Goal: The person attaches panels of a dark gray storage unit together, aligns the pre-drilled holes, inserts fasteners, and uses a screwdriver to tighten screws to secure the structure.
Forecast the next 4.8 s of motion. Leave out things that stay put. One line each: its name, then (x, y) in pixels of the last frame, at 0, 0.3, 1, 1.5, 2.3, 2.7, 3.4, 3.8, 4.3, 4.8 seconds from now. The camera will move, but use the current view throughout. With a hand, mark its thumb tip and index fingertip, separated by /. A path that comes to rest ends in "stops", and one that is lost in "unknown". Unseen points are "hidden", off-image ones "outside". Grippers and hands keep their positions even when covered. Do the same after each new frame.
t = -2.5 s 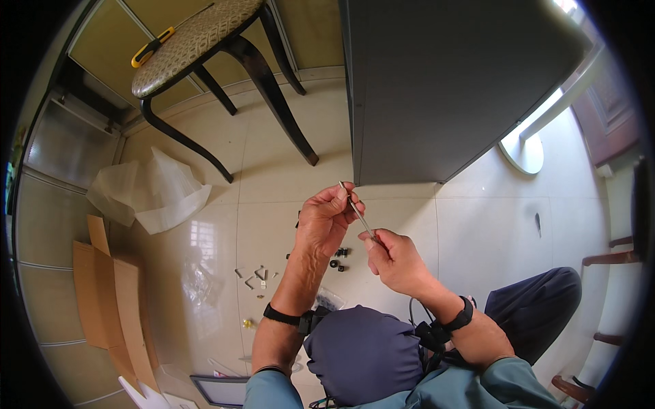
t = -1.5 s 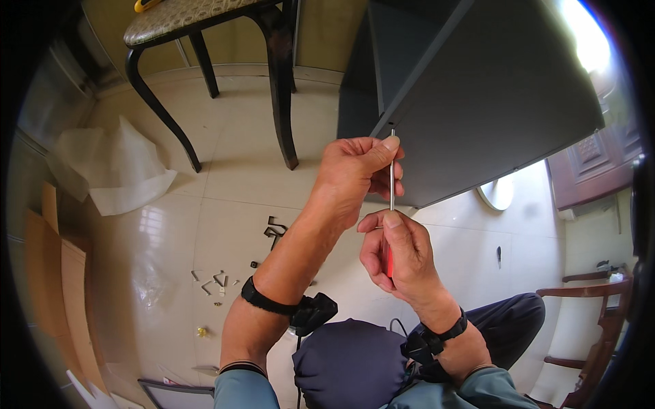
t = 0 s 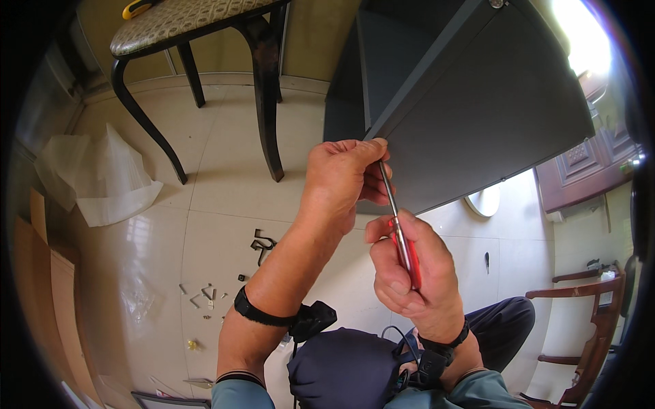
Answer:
red-handled screwdriver: (396, 223) (393, 220) (371, 206) (378, 201) (401, 214) (404, 221) (404, 226) (410, 227) (409, 227) (421, 219)
silver screw: hidden hidden (365, 145) (370, 144) (376, 143) (381, 147) (383, 157) stops
left hand: (380, 139)/(384, 157) (377, 137)/(381, 161) (287, 139)/(286, 164) (315, 111)/(324, 120) (380, 124)/(374, 144) (385, 125)/(377, 145) (383, 127)/(372, 148) (385, 123)/(376, 147) (390, 143)/(391, 141) (388, 143)/(400, 130)
right hand: (411, 209)/(373, 240) (406, 205)/(369, 235) (375, 195)/(346, 220) (385, 199)/(357, 204) (412, 210)/(381, 217) (417, 219)/(384, 226) (412, 230)/(383, 233) (415, 231)/(386, 236) (411, 232)/(386, 236) (396, 199)/(412, 193)

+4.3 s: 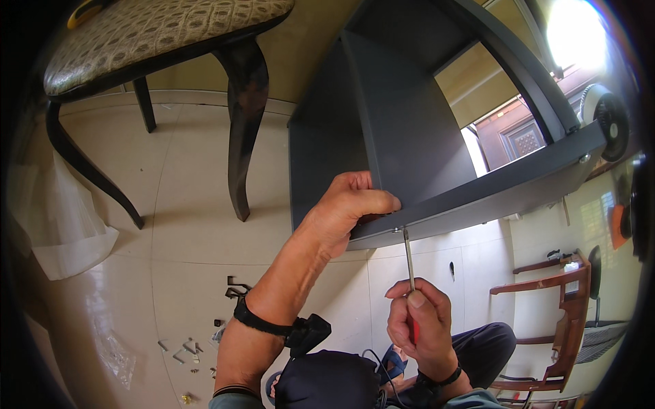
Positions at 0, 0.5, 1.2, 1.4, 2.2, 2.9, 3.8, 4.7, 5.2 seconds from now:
red-handled screwdriver: (412, 286) (424, 279) (409, 262) (408, 263) (418, 263) (429, 264) (432, 268) (457, 292) (457, 294)
silver screw: (397, 230) (397, 230) (401, 230) (397, 231) (401, 233) (401, 233) (404, 236) (439, 271) (439, 273)
left hand: (392, 203)/(392, 198) (393, 205)/(401, 186) (391, 177)/(384, 201) (393, 179)/(383, 203) (388, 197)/(384, 199) (391, 187)/(381, 204) (396, 188)/(387, 206) (428, 233)/(425, 239) (430, 231)/(428, 237)
right hand: (415, 292)/(390, 295) (397, 258)/(415, 254) (393, 239)/(408, 233) (397, 239)/(406, 235) (398, 246)/(411, 237) (401, 242)/(405, 238) (411, 247)/(411, 240) (446, 280)/(445, 272) (447, 280)/(442, 276)

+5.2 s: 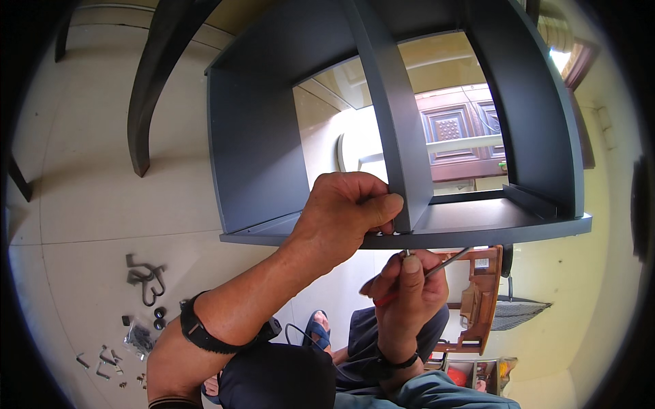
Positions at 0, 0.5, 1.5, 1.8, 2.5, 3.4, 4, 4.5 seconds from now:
red-handled screwdriver: (424, 275) (420, 289) (422, 293) (422, 290) (423, 283) (413, 276) (409, 271) (398, 267)
silver screw: (406, 253) (407, 255) (408, 267) (407, 266) (407, 263) stops
left hand: (397, 203)/(392, 209) (396, 205)/(390, 213) (393, 223)/(390, 227) (395, 221)/(388, 230) (395, 220)/(394, 224) (387, 211)/(378, 225) (385, 202)/(368, 220) unknown
right hand: (412, 260)/(403, 254) (410, 264)/(412, 251) (407, 279)/(415, 260) (407, 281)/(416, 258) (414, 274)/(407, 261) (404, 260)/(387, 262) (396, 255)/(382, 261) (380, 249)/(375, 253)

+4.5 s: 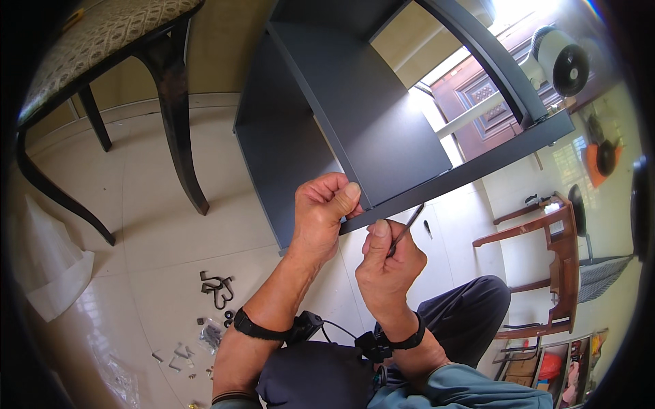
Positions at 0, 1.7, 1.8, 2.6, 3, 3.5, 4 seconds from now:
red-handled screwdriver: (399, 238) (398, 270) (397, 269) (403, 267) (402, 271) (401, 268) (398, 267)
right hand: (375, 224)/(375, 229) (403, 290)/(404, 264) (402, 289)/(404, 264) (420, 271)/(392, 257) (410, 271)/(386, 258) (406, 260)/(381, 264) (405, 260)/(383, 267)

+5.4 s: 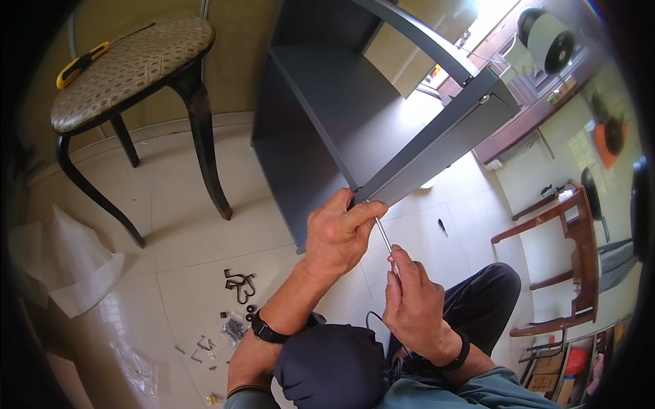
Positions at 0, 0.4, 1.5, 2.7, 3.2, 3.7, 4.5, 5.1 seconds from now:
red-handled screwdriver: (392, 256) (392, 249) (389, 249) (395, 239) (389, 241) (384, 241) (382, 233) (384, 236)
silver screw: (368, 202) (367, 202) (362, 200) (361, 194) (363, 191) (359, 191) (353, 186) (358, 184)
left hand: (373, 214)/(380, 205) (369, 214)/(372, 202) (350, 202)/(325, 177) (378, 207)/(377, 226) (379, 204)/(373, 227) (377, 201)/(373, 223) (371, 200)/(367, 219) (378, 195)/(373, 217)
right hand: (394, 276)/(395, 250) (406, 257)/(384, 251) (402, 248)/(373, 256) (411, 241)/(387, 247) (394, 250)/(376, 260) (389, 250)/(375, 261) (382, 240)/(385, 235) (397, 229)/(377, 238)

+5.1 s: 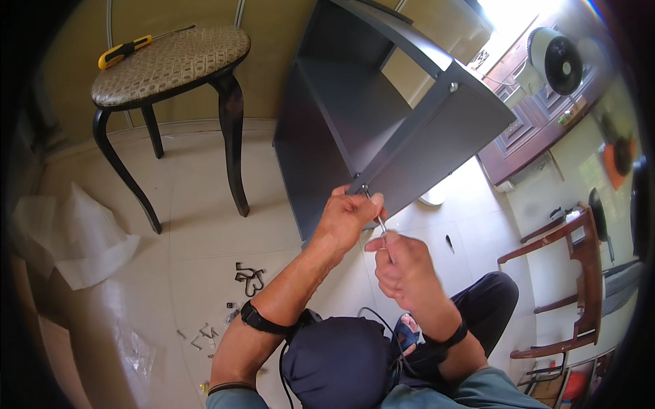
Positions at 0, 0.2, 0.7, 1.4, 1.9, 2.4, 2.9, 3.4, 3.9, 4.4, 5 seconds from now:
red-handled screwdriver: (387, 235) (380, 233) (378, 230) (379, 228) (371, 228) (380, 223) (377, 221) (369, 225) (372, 223) (369, 226) (378, 223)
silver screw: (365, 187) (359, 185) (358, 184) (359, 182) (356, 181) (357, 178) (351, 175) (352, 177) (353, 179) stops
left hand: (382, 198)/(378, 218) (379, 196)/(374, 216) (375, 195)/(373, 213) (375, 193)/(372, 212) (370, 200)/(369, 213) (374, 191)/(371, 210) (370, 190)/(368, 207) (369, 193)/(367, 208) (370, 191)/(365, 208) stops
right hand: (398, 228)/(380, 237) (384, 235)/(365, 248) (377, 236)/(364, 239) (380, 235)/(379, 234) (370, 232)/(352, 245) (386, 226)/(361, 245) (388, 219)/(366, 236) (372, 222)/(356, 229) (371, 223)/(360, 230) (358, 233)/(361, 229) (379, 230)/(381, 221)

